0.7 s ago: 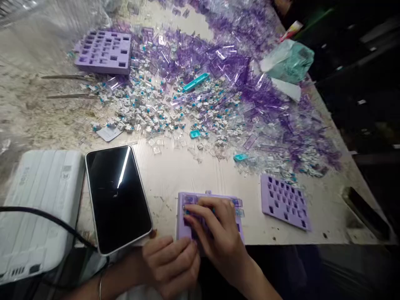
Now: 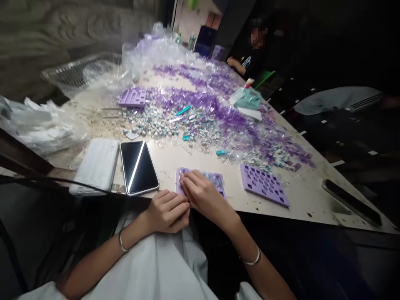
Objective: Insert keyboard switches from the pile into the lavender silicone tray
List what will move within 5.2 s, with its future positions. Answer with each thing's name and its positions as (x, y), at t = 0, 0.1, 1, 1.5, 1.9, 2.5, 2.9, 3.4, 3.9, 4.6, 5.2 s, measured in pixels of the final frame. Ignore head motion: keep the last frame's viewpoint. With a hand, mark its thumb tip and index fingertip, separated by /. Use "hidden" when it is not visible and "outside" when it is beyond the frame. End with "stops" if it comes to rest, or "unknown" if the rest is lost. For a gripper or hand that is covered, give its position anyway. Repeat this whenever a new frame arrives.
lavender keyboard tray with clear keycaps: (200, 185) (200, 184) (181, 219) (179, 226) (180, 223) (178, 224) (193, 230) (215, 233) (206, 177) (200, 171) (192, 166)
small blue-stem keyboard switch: (182, 178) (183, 177) (179, 203) (190, 216) (184, 219) (170, 216) (174, 196) (178, 177) (181, 163) (182, 161) (176, 159)
small blue-stem keyboard switch: hidden hidden hidden hidden hidden hidden hidden hidden (204, 130) (192, 152) (184, 157)
left hand: (188, 208)/(191, 208) (187, 212)/(191, 211) (160, 225)/(167, 225) (164, 218)/(168, 210) (188, 232)/(178, 216) (175, 219)/(180, 208) (169, 214)/(170, 210) (197, 219)/(199, 226) (182, 159)/(183, 160) (188, 165)/(188, 159) (186, 173)/(184, 158)
right hand: (181, 184)/(180, 188) (182, 183)/(180, 186) (200, 229)/(195, 224) (191, 219)/(187, 205) (184, 220)/(187, 211) (182, 217)/(166, 204) (176, 204)/(168, 196) (194, 142)/(192, 143) (201, 131)/(199, 128) (199, 158)/(187, 154) (189, 161)/(186, 159)

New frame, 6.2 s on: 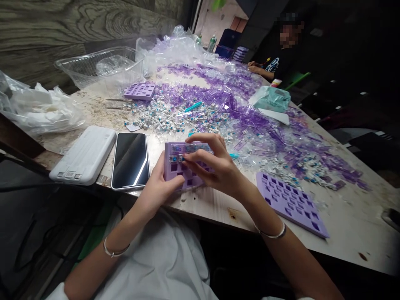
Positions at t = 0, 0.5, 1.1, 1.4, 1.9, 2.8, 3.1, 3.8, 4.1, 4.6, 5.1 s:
lavender keyboard tray with clear keycaps: (188, 166) (192, 173) (198, 180) (199, 179) (200, 183) (201, 186) (201, 185) (196, 235) (183, 247) (184, 248) (184, 258)
small blue-stem keyboard switch: (173, 158) (175, 164) (177, 170) (177, 169) (177, 172) (178, 177) (179, 183) (174, 211) (171, 226) (168, 245) (171, 249)
small blue-stem keyboard switch: (182, 157) (185, 163) (188, 171) (189, 170) (190, 174) (192, 177) (192, 182) hidden hidden hidden hidden
left hand: (187, 176)/(183, 149) (189, 168)/(187, 161) (191, 168)/(193, 162) (191, 166)/(193, 165) (190, 170)/(192, 165) (193, 175)/(190, 174) (193, 181)/(190, 178) (217, 275)/(205, 223) (194, 265)/(185, 232) unknown
right hand: (189, 161)/(187, 163) (190, 165)/(190, 159) (189, 171)/(192, 156) (191, 171)/(190, 152) (194, 175)/(194, 163) (198, 178)/(192, 165) (197, 184)/(196, 166) (185, 261)/(195, 215) (163, 288)/(186, 233) (181, 245)/(184, 234) (189, 249)/(188, 241)

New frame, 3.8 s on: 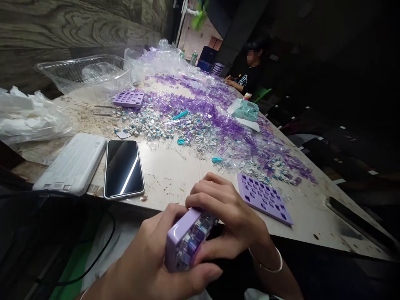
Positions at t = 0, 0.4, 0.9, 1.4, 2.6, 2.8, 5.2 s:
lavender keyboard tray with clear keycaps: (193, 237) (180, 251) (179, 253) (180, 263) (179, 262) (179, 261) hidden
small blue-stem keyboard switch: (169, 217) (167, 232) (164, 253) (167, 256) (161, 249) (160, 249) hidden
left hand: (213, 270)/(199, 225) (191, 266)/(181, 237) unknown
right hand: (186, 261)/(190, 219) (166, 291)/(182, 236) (176, 251)/(179, 239) (183, 254)/(183, 246) (168, 134)/(166, 135) (168, 133)/(166, 134) (212, 178)/(206, 167)

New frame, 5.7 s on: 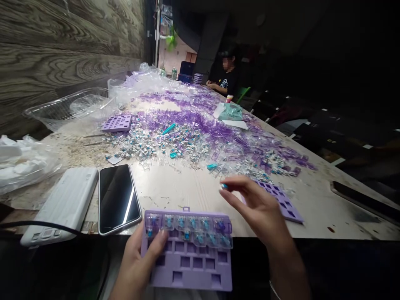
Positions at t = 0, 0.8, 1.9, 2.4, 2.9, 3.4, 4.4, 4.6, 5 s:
lavender keyboard tray with clear keycaps: (187, 251) (178, 234) (176, 244) (160, 252) (120, 270) (162, 271) (173, 260) (170, 260) (187, 242)
small blue-stem keyboard switch: (150, 232) (153, 227) (152, 243) (128, 250) (127, 261) (127, 272) hidden hidden hidden
small blue-stem keyboard switch: hidden (163, 225) (163, 242) (141, 250) (140, 260) (139, 271) hidden hidden hidden
small blue-stem keyboard switch: (224, 187) (173, 223) (176, 239) (153, 249) hidden hidden hidden hidden hidden
left hand: (168, 225)/(167, 217) (175, 225)/(163, 210) (179, 233)/(168, 227) (158, 243)/(146, 232) (128, 256)/(122, 246) (158, 256)/(150, 256) (179, 268)/(167, 267) (179, 271)/(164, 267) (176, 255)/(155, 219)
right hand: (217, 193)/(218, 188) (183, 221)/(175, 222) (190, 235)/(186, 222) (172, 232)/(169, 222) (133, 259)/(135, 237) (188, 277)/(186, 224) (177, 252)/(193, 229) (174, 254)/(191, 231) (185, 231)/(204, 210)

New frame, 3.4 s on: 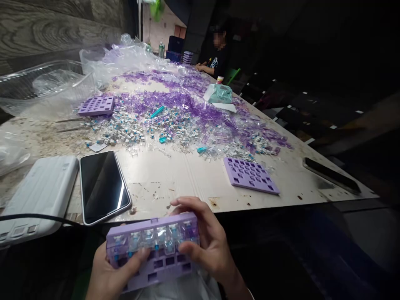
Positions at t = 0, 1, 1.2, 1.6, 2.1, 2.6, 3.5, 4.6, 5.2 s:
lavender keyboard tray with clear keycaps: (154, 251) (165, 240) (161, 240) (177, 222) (191, 201) (194, 198) (198, 197) (181, 198) (183, 199)
small blue-stem keyboard switch: (117, 257) hidden hidden hidden (164, 192) hidden hidden hidden hidden
small blue-stem keyboard switch: hidden hidden hidden hidden hidden hidden (191, 135) (195, 194) (196, 194)
left hand: (149, 238)/(142, 238) (171, 246)/(158, 247) (170, 248)/(155, 247) (167, 234)/(144, 204) (185, 234)/(188, 204) (184, 224)/(187, 199) (199, 216)/(194, 195) (182, 222)/(180, 198) (180, 222)/(175, 193)
right hand: (179, 254)/(176, 205) (168, 232)/(183, 210) (165, 234)/(181, 211) (175, 212)/(195, 190) (210, 145)/(203, 141) (199, 136)/(193, 135) (192, 137)/(188, 139) (195, 199)/(191, 192) (199, 197)/(193, 194)

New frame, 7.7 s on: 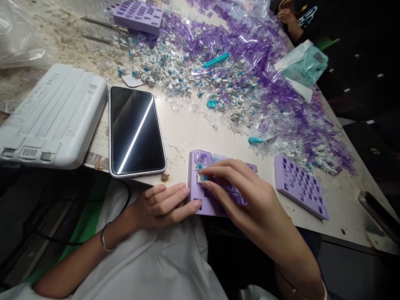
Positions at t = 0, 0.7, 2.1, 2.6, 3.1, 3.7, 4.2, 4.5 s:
lavender keyboard tray with clear keycaps: (222, 186) (221, 185) (224, 205) (194, 257) (183, 239) (177, 235) (175, 250) (170, 234)
small blue-stem keyboard switch: (199, 166) (199, 166) (196, 175) (217, 229) (202, 239) (198, 233) (179, 218) (169, 209)
small blue-stem keyboard switch: (201, 178) (201, 179) (199, 190) (197, 233) (187, 238) (183, 234) (181, 229) (159, 215)
left hand: (185, 203)/(195, 206) (185, 205)/(196, 205) (193, 232)/(183, 226) (157, 236)/(165, 217) (185, 251)/(168, 233) (187, 238)/(167, 230) (172, 228)/(167, 204) (169, 222)/(163, 205)
right hand: (207, 182)/(199, 178) (208, 184)/(200, 182) (210, 211)/(204, 190) (239, 295)/(275, 271) (190, 246)/(203, 221) (186, 234)/(197, 220) (209, 250)/(175, 215) (246, 102)/(220, 102)

